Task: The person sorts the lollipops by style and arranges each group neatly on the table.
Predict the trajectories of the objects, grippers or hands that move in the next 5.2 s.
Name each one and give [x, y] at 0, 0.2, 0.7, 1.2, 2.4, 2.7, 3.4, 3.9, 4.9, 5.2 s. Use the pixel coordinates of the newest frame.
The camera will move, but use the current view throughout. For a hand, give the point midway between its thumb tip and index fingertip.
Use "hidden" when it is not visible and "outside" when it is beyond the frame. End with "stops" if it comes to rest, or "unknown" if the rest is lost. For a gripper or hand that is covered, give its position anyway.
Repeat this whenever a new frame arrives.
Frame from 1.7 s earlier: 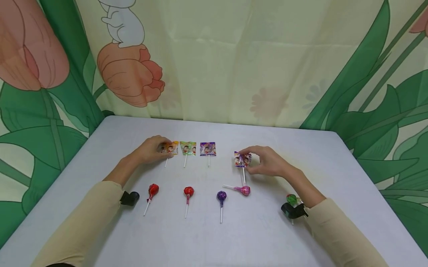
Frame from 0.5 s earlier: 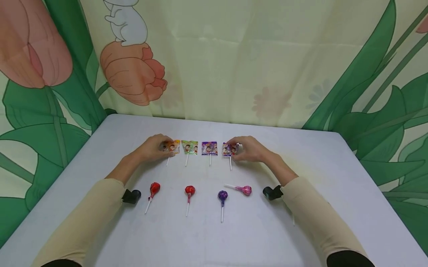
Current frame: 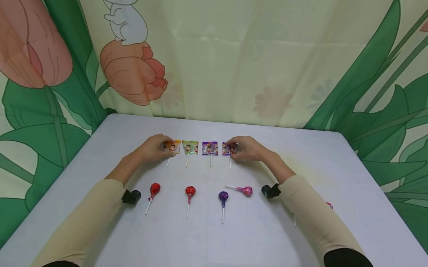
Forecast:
right hand: [232, 151] [232, 152] [233, 153] [240, 150] [265, 163] [272, 171] [284, 181] [296, 187] [312, 210] [313, 213]

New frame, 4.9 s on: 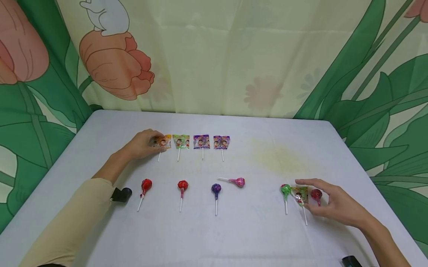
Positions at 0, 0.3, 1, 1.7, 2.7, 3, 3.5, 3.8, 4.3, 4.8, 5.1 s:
flat lollipop in green wrapper: [300, 197] [301, 198] [301, 197] [300, 197] [294, 174] [285, 170] [270, 160] [261, 155] [251, 150] [243, 147] [241, 146]
right hand: [303, 197] [304, 200] [303, 201] [303, 200] [296, 177] [288, 172] [273, 162] [264, 158] [253, 151] [246, 147] [243, 146]

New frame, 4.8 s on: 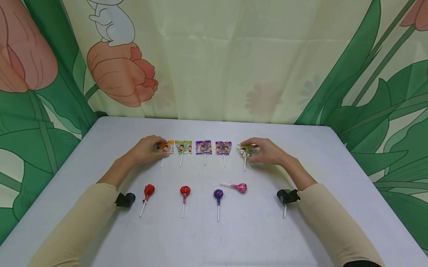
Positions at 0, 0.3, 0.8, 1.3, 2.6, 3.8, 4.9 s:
left hand: [168, 149] [168, 149] [168, 149] [168, 149] [166, 163] [152, 190] [151, 192]
right hand: [248, 153] [245, 152] [244, 151] [245, 151] [242, 158] [197, 191] [184, 197]

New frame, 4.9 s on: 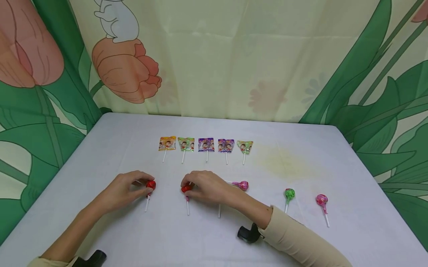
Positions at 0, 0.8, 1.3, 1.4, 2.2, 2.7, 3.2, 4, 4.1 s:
round red lollipop: [150, 187] [159, 172] stops
round red lollipop: [187, 191] [187, 191] [186, 191] [186, 191] [180, 182] [170, 171] stops
left hand: [153, 188] [162, 171] stops
right hand: [185, 193] [185, 193] [185, 193] [185, 193] [179, 183] [171, 172] [169, 171] [177, 169] [179, 170]

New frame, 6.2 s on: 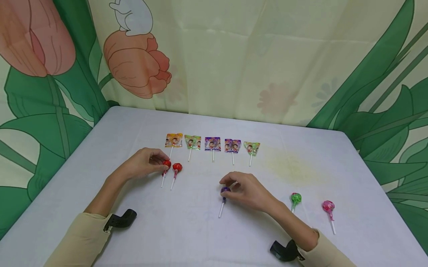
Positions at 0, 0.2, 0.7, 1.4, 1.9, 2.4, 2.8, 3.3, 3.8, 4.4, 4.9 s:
round purple lollipop: [225, 193] [225, 193] [224, 193] [220, 189] [208, 179] [197, 173] [192, 171] stops
right hand: [223, 191] [223, 192] [222, 193] [219, 190] [207, 180] [196, 172] [190, 170] [189, 169] [189, 169] [192, 168] [200, 170]

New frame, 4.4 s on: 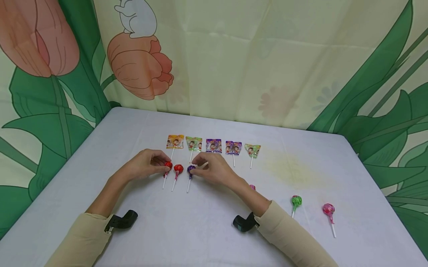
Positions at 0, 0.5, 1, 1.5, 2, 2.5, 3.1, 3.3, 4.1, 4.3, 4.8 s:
round pink lollipop: [252, 188] [252, 188] [252, 188] [252, 188] [252, 188] [252, 188] [249, 189] [248, 189] [242, 185] [238, 182] [224, 178]
right hand: [194, 170] [202, 172] [215, 175] [229, 179] [240, 180] [253, 185] [252, 191] [251, 191] [244, 187] [239, 183] [226, 179]

